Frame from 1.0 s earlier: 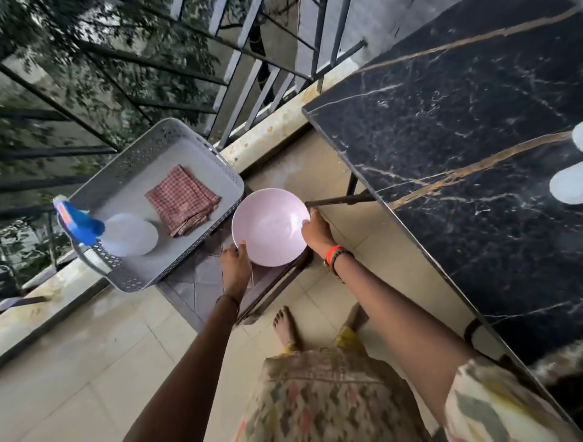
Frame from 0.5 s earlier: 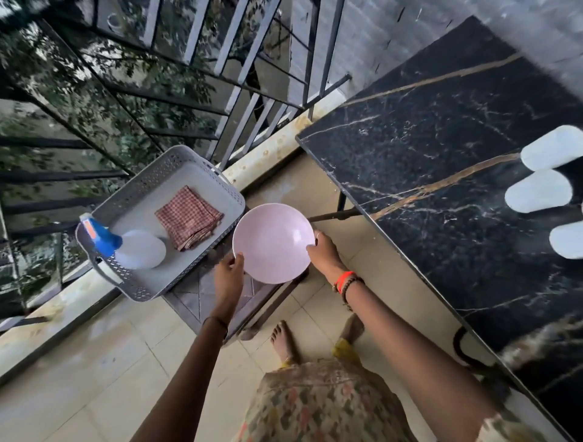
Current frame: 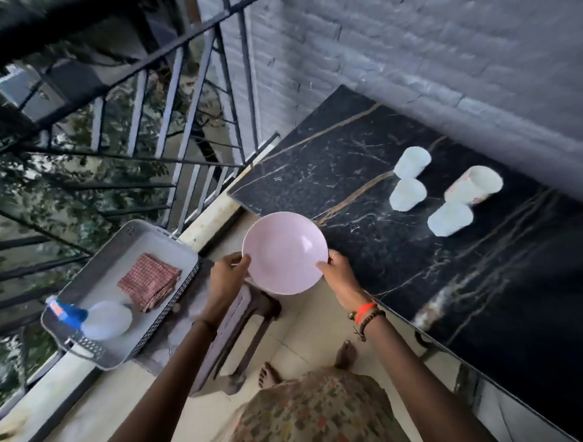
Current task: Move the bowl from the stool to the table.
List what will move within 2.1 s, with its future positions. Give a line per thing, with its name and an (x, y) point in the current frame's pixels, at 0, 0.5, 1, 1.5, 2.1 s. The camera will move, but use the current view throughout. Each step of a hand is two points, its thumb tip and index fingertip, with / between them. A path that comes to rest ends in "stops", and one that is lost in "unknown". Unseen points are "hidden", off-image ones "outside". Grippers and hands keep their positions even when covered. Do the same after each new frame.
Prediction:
pink bowl: (284, 253) (422, 259) (524, 269) (533, 252) (539, 251)
left hand: (247, 256)/(252, 262) (387, 246)/(387, 253) (489, 263)/(492, 261) (503, 243)/(500, 241) (509, 244)/(492, 236)
right hand: (319, 264)/(316, 254) (459, 289)/(452, 277) (547, 306)/(542, 293) (555, 285)/(552, 277) (558, 278)/(556, 280)

